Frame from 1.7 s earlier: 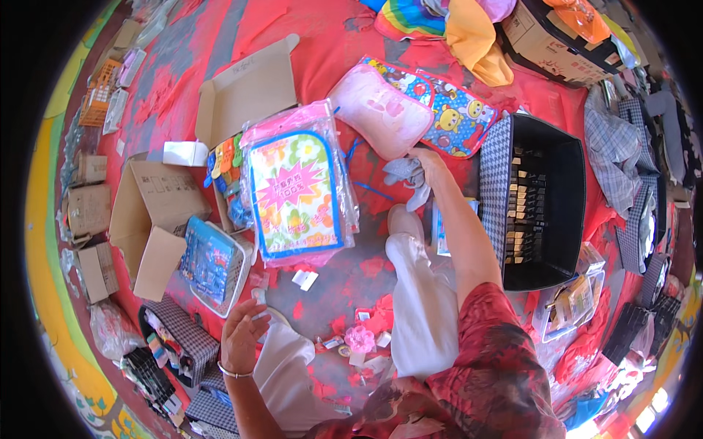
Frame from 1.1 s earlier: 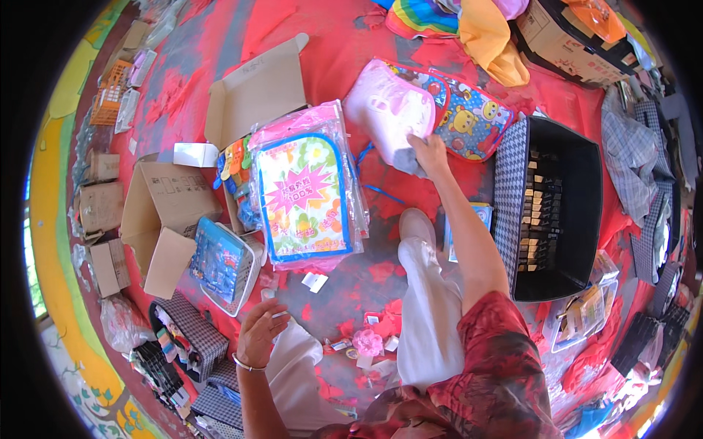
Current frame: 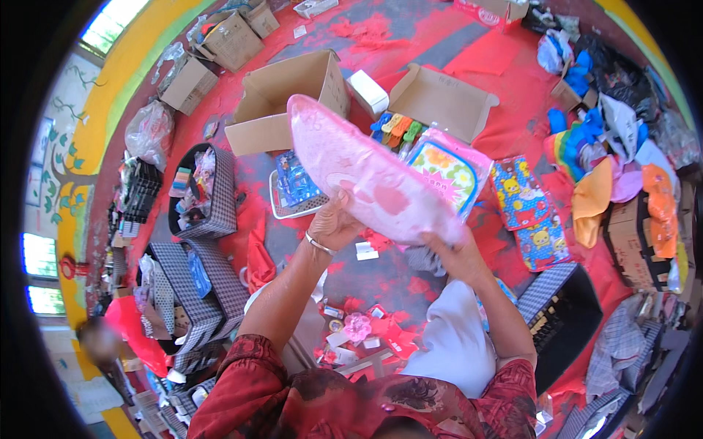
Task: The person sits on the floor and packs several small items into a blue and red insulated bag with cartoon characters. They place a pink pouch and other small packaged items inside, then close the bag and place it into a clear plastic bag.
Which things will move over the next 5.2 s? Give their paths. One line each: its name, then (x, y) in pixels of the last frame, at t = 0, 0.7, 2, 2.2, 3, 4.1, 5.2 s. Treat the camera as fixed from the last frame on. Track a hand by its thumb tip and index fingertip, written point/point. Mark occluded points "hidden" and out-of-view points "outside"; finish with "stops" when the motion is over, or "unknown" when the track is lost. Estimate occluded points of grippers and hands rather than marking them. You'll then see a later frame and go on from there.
pink padded baby pillow: (371, 178) (350, 119) (631, 239) (624, 230) (405, 159) (387, 196) (366, 202)
gray wiping cloth: (425, 259) (392, 280) (535, 234) (528, 236) (433, 254) (396, 253) hidden
left hand: (340, 193)/(365, 180) (316, 154)/(323, 144) (370, 223)/(381, 219) (361, 213)/(378, 211) (352, 204)/(355, 169) (378, 249)/(371, 174) (320, 213)/(341, 188)
right hand: (424, 245)/(420, 222) (397, 240)/(395, 233) (588, 256)/(590, 236) (589, 251)/(589, 228) (436, 195)/(444, 182) (394, 222)/(397, 210) (386, 233)/(392, 211)

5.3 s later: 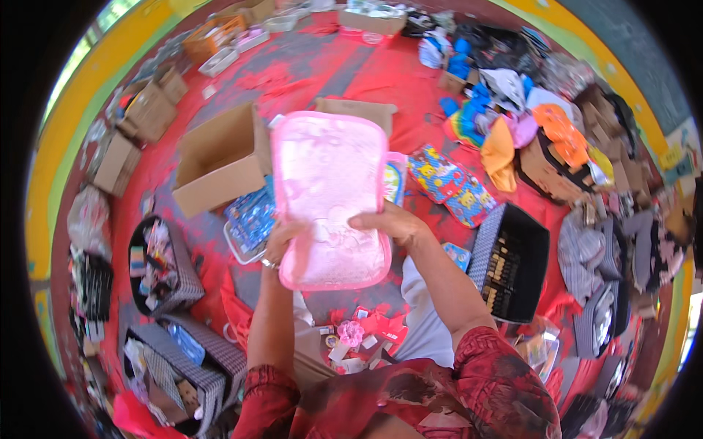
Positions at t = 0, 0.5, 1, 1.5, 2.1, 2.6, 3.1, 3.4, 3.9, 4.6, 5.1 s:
pink padded baby pillow: (331, 200) (481, 143) (340, 200) (348, 182) (423, 143) (462, 136) (399, 147) (364, 166) (355, 173) (456, 131) (471, 134)
gray wiping cloth: hidden (455, 201) (366, 261) (390, 235) (415, 200) (442, 196) (407, 211) (387, 225) (390, 235) (456, 198) (456, 199)
left hand: (298, 212)/(305, 192) (316, 210)/(326, 198) (307, 210)/(322, 204) (320, 218)/(319, 197) (306, 216)/(317, 208) (318, 214)/(326, 211) (292, 197)/(326, 193) (315, 209)/(317, 199) (325, 206)/(323, 191) (353, 215)/(360, 208) (336, 225)/(344, 218)
right hand: (360, 212)/(355, 202) (484, 153)/(486, 146) (351, 208)/(350, 205) (380, 181)/(369, 183) (450, 153)/(441, 147) (490, 157)/(469, 146) (414, 158)/(406, 154) (368, 185)/(370, 173) (381, 178)/(378, 177) (489, 162)/(484, 137) (498, 157)/(479, 145)

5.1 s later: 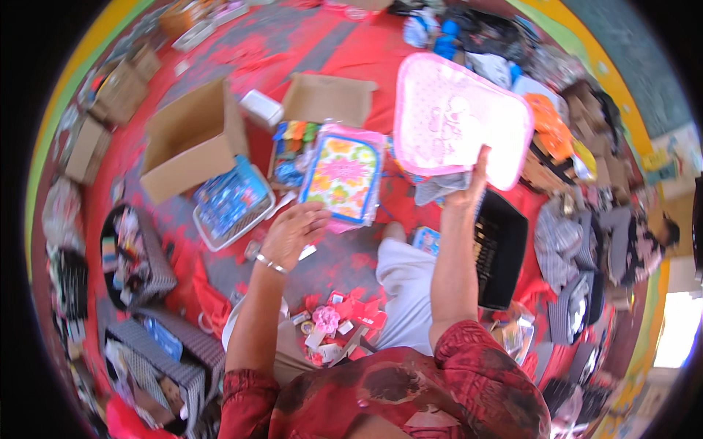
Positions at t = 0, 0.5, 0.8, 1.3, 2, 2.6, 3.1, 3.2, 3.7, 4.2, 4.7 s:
pink padded baby pillow: (461, 121) (456, 119) (322, 217) (308, 217) (346, 175) (254, 198) (262, 195) stops
gray wiping cloth: (439, 188) (435, 200) (369, 243) (364, 246) (384, 203) (299, 225) (384, 181) (420, 190) (398, 198) (438, 226) (435, 213)
blue and red bear-print insulated bag: (425, 166) (425, 166) (425, 166) (425, 166) (425, 166) (425, 166) (425, 166) (425, 166) (407, 154) (433, 181) (418, 174)
left hand: (310, 214)/(319, 205) (297, 200)/(314, 200) (257, 197)/(278, 194) (297, 229)/(296, 215) (301, 227)/(306, 216) (328, 259)/(329, 253) (337, 264)/(336, 260) (338, 262)/(339, 257) (331, 255)/(331, 259) (338, 264)/(336, 266) (335, 264)/(333, 266)
right hand: (488, 148)/(468, 132) (474, 146)/(446, 131) (332, 196)/(326, 192) (321, 213)/(316, 200) (358, 160)/(354, 162) (273, 209)/(275, 214) (382, 158)/(382, 168) (416, 167)/(418, 174) (406, 178)/(406, 180) (444, 210)/(443, 213) (438, 197)/(439, 199)

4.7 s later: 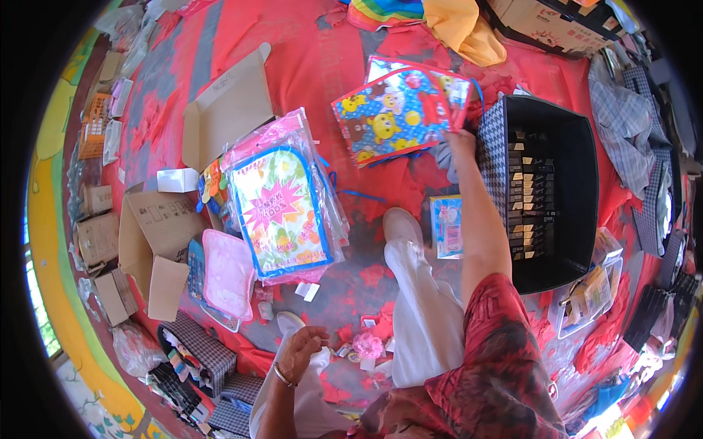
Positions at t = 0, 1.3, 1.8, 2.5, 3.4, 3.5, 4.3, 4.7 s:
gray wiping cloth: (446, 158) (401, 230) (334, 297) (336, 303) hidden hidden (436, 151) (396, 224)
blue and red bear-print insulated bag: (392, 116) (350, 143) (252, 207) (193, 273) (195, 290) (195, 291) (188, 299) (177, 310)
blue and red bear-print insulated bag: (439, 88) (394, 83) (318, 189) (243, 232) (251, 279) (253, 278) (242, 282) (236, 303)
small white carton: hidden (439, 93) (439, 93) (439, 93) (437, 93) (437, 90) (411, 133) (379, 207)
left hand: (318, 339)/(324, 332) (299, 319)/(309, 304) (259, 315)/(281, 281) (197, 327)/(202, 303) (197, 328)/(208, 303) (198, 327)/(208, 303) (193, 335)/(200, 311) (185, 351)/(194, 323)
right hand: (439, 134)/(442, 134) (409, 187)/(417, 161) (306, 269)/(299, 247) (306, 299)/(282, 288) (421, 113)/(417, 93) (418, 105)/(408, 81) (392, 166)/(378, 148) (363, 250)/(349, 233)

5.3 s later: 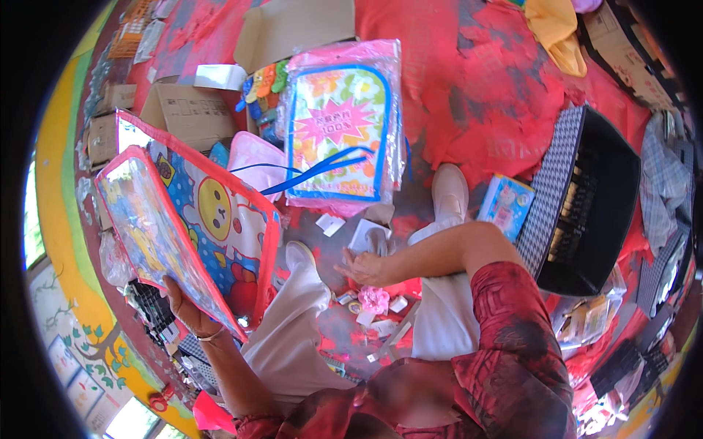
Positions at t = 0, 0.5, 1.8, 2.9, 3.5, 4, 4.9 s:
gray wiping cloth: (377, 241) (399, 228) (336, 126) hidden (393, 185) (346, 189) (307, 300)
blue and red bear-print insulated bag: (156, 236) (158, 227) (236, 290) (195, 199) outside hidden hidden
blue and red bear-print insulated bag: (218, 217) (99, 165) hidden (195, 289) (175, 275) (141, 283) (125, 294)
left hand: (163, 281)/(177, 253) (170, 266)/(175, 243) (220, 307)/(214, 279) (183, 292)/(187, 277) (171, 293)/(171, 277) (165, 308)/(156, 299) (167, 326)/(149, 324)
right hand: (361, 276)/(338, 264) (380, 197)/(378, 200) (301, 112)/(337, 94) (233, 186)/(250, 176) outside (404, 69)/(313, 39) (254, 243)/(259, 254)

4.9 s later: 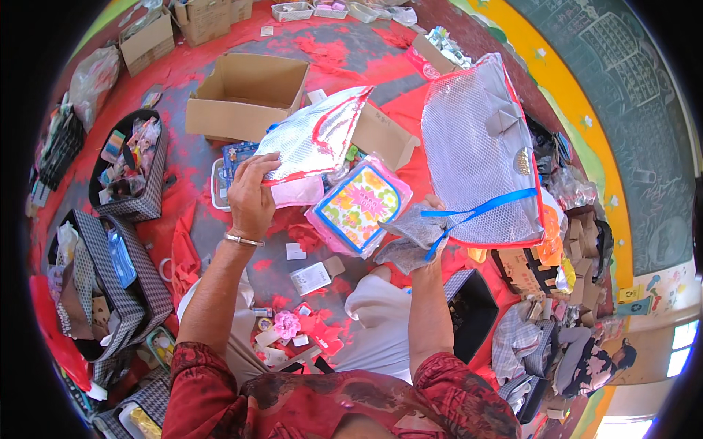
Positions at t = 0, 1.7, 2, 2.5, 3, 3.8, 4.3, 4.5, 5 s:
gray wiping cloth: (413, 236) (336, 272) (307, 193) (425, 194) (428, 228) (406, 229) (414, 231) (418, 233) (426, 235)
blue and red bear-print insulated bag: (483, 156) (303, 139) (378, 192) (332, 198) (307, 152) (337, 161) (322, 177) (313, 174) (309, 176)
blue and red bear-print insulated bag: (313, 137) (301, 221) (303, 238) (307, 264) (290, 232) (291, 233) (324, 217) (337, 211) (369, 196)
left hand: (261, 179)/(274, 161) (287, 165)/(290, 154) (331, 225)/(340, 203) (307, 204)/(311, 188) (266, 170)/(265, 151) (294, 176)/(292, 160) (276, 159)/(305, 169) (288, 170)/(293, 168) (279, 169)/(286, 164)
right hand: (446, 209)/(442, 211) (354, 224)/(339, 240) (332, 229)/(334, 202) (457, 194)/(459, 189) (424, 214)/(424, 218) (393, 206)/(395, 199) (324, 246)/(309, 220) (309, 263)/(296, 239) (445, 197)/(442, 191)

